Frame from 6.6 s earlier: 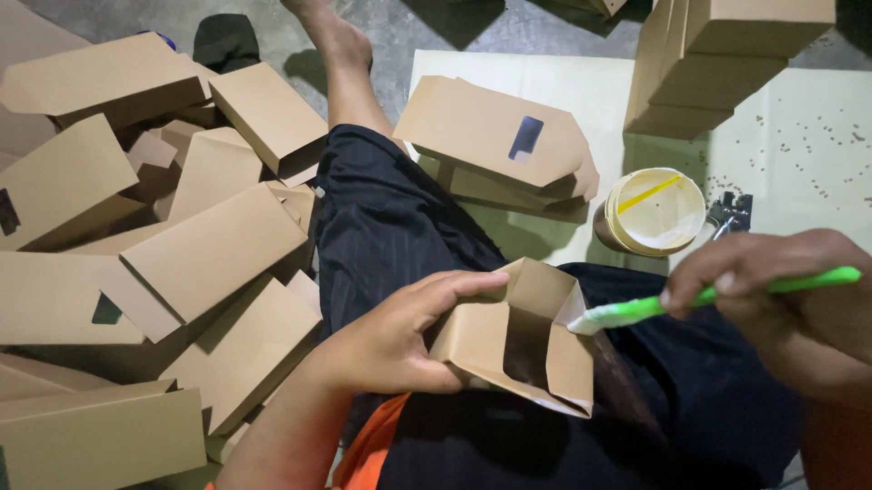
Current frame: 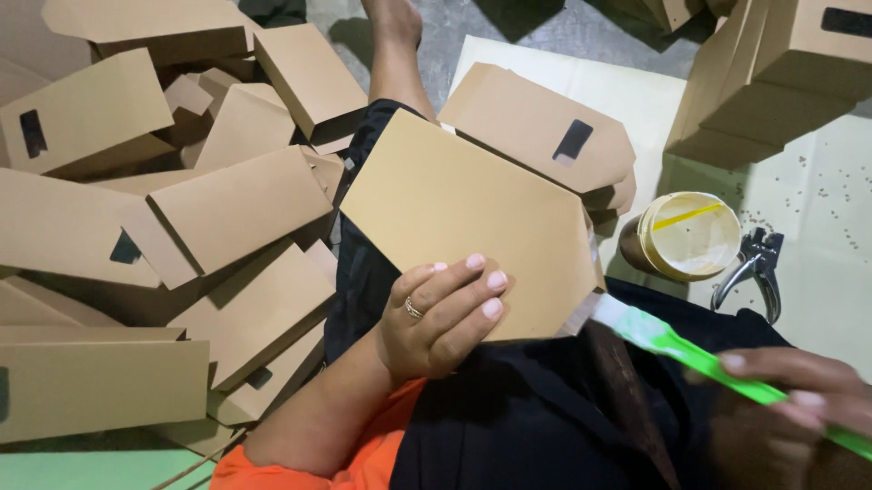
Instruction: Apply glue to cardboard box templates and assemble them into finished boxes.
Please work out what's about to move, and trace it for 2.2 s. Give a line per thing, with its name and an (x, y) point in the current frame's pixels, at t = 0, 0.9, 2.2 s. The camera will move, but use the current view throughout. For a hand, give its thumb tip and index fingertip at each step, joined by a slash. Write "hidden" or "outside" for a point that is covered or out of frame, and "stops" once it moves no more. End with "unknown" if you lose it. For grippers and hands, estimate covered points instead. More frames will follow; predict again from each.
green glue brush: (729, 374) (745, 363) (767, 319)
brown cardboard box with window: (470, 231) (492, 255) (489, 245)
left hand: (508, 284)/(496, 307) (513, 302)/(505, 333) (498, 286)/(501, 324)
right hand: (769, 391)/(716, 369) (814, 393)/(814, 388) (864, 325)/(866, 326)

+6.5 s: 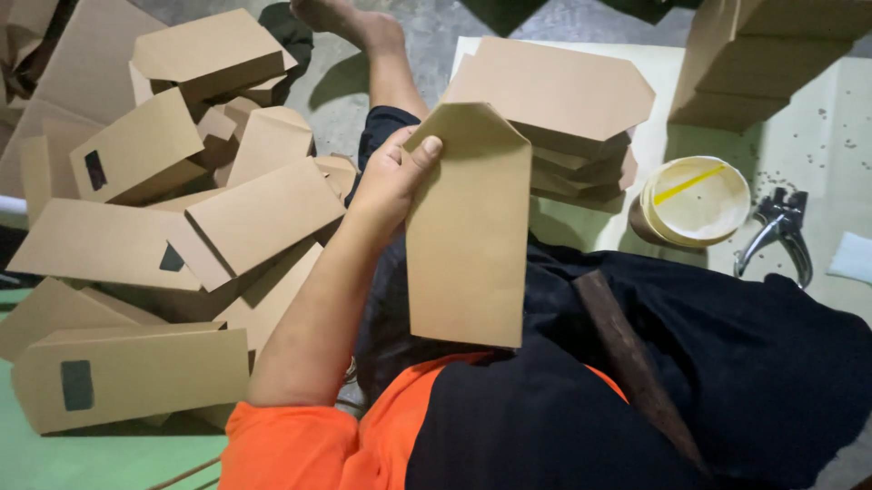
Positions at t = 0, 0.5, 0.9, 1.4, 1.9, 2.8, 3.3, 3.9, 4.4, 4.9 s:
green glue brush: hidden hidden (767, 348) (739, 335) (755, 316) (767, 325) (784, 354) (782, 226) (753, 223) (776, 246)
brown cardboard box with window: (469, 229) (453, 228) (521, 337) (510, 342) (518, 334) (516, 332) (517, 328) (553, 264) (539, 259) (558, 277)
left hand: (444, 142)/(446, 130) (440, 178)/(439, 140) (519, 347)/(580, 287) (538, 352)/(592, 295) (548, 343)/(599, 296) (542, 343)/(594, 291) (536, 338)/(586, 276) (517, 313)/(520, 210) (504, 303)/(510, 214) (534, 312)/(549, 226)

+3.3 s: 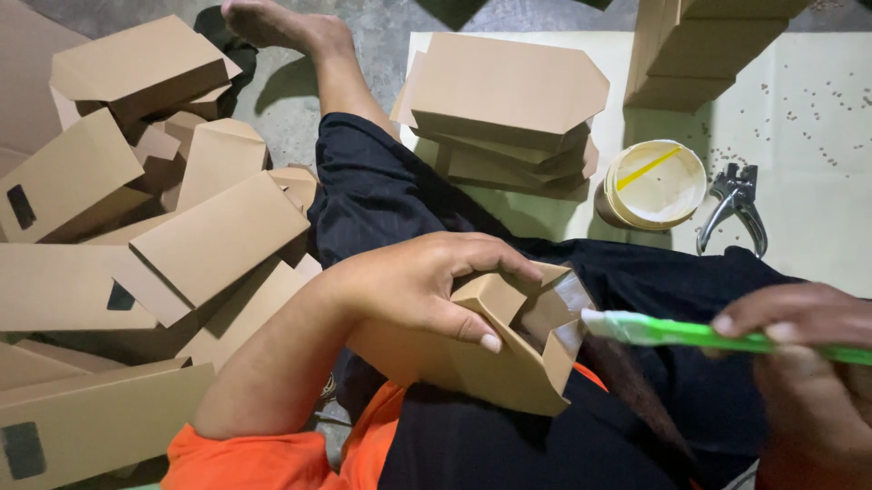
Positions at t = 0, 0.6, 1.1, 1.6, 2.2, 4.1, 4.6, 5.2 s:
green glue brush: (729, 338) (717, 212) (691, 210) (710, 236) (682, 246) (724, 248) (727, 230) (672, 302)
brown cardboard box with window: (474, 340) (500, 274) (488, 268) (508, 285) (516, 309) (526, 315) (524, 319) (365, 210)
left hand: (492, 349)/(537, 278) (468, 328)/(463, 221) (456, 317)/(456, 223) (488, 323)/(495, 233) (497, 321)/(526, 247) (539, 318)/(569, 244) (535, 317)/(565, 249) (428, 276)/(413, 236)
right hand: (766, 344)/(760, 334) (795, 206)/(795, 200) (755, 193)/(759, 193) (716, 244)/(722, 253) (813, 246)/(785, 232) (792, 201)/(831, 235) (761, 187)/(797, 209) (752, 307)/(740, 312)

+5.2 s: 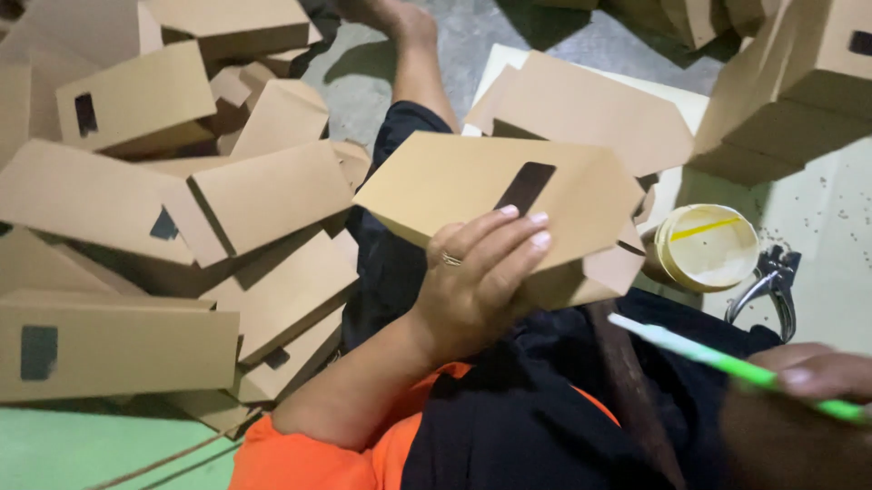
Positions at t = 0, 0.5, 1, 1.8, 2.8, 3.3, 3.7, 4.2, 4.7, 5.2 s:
green glue brush: (743, 369) (691, 375) (716, 340) (687, 333) (699, 346) (708, 348) (697, 356) (740, 315) (757, 333) (782, 328)
brown cardboard box with window: (501, 207) (496, 225) (490, 224) (487, 212) (510, 236) (481, 216) (480, 213) (499, 232) (502, 228) (533, 247)
left hand: (547, 285)/(545, 244) (522, 286)/(525, 245) (527, 290)/(525, 243) (547, 270)/(542, 265) (529, 280)/(499, 209) (521, 285)/(518, 244) (526, 274)/(530, 262) (507, 296)/(504, 287) (516, 303)/(516, 297) (524, 299)/(489, 274)
right hand: (837, 393)/(811, 395) (818, 449)/(744, 409) (842, 412)/(789, 384) (795, 362)/(741, 356) (807, 405)/(760, 394) (855, 425)/(788, 399) (806, 390)/(749, 388) (827, 347)/(790, 347) (851, 373)/(797, 361) outside/(843, 361)

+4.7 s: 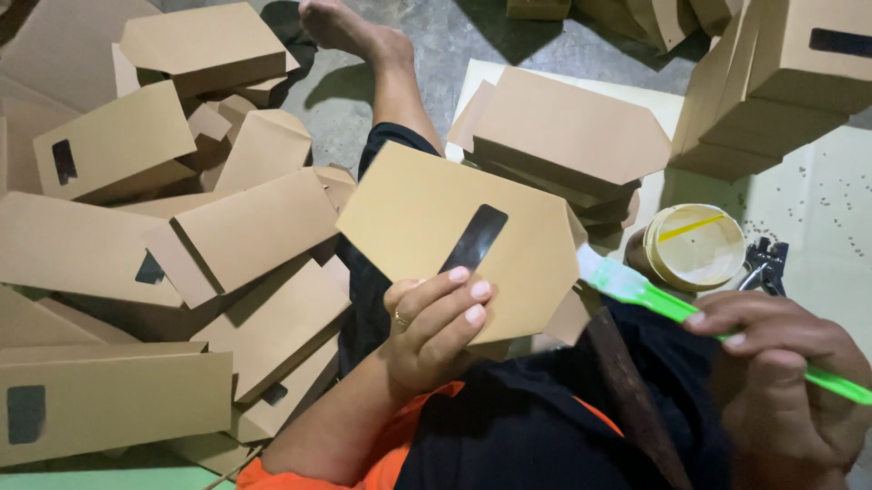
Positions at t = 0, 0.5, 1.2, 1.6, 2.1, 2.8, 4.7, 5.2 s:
green glue brush: (715, 327) (734, 318) (727, 317) (712, 311) (864, 346) outside stops
brown cardboard box with window: (463, 245) (495, 261) (459, 247) (465, 253) (558, 100) (664, 89) stops
dark wooden stick: (636, 397) (636, 397) (636, 397) (636, 397) (636, 397) (636, 397) (636, 397) (721, 325)
left hand: (483, 317)/(480, 311) (492, 312)/(451, 292) (470, 316)/(470, 318) (473, 325)/(469, 320) (581, 171)/(594, 122) (622, 239)/(649, 209) (514, 279)/(519, 241) (463, 240)/(452, 201)
right hand: (799, 360)/(754, 352) (833, 345)/(793, 349) (841, 363)/(790, 354) (821, 351)/(772, 344) unknown

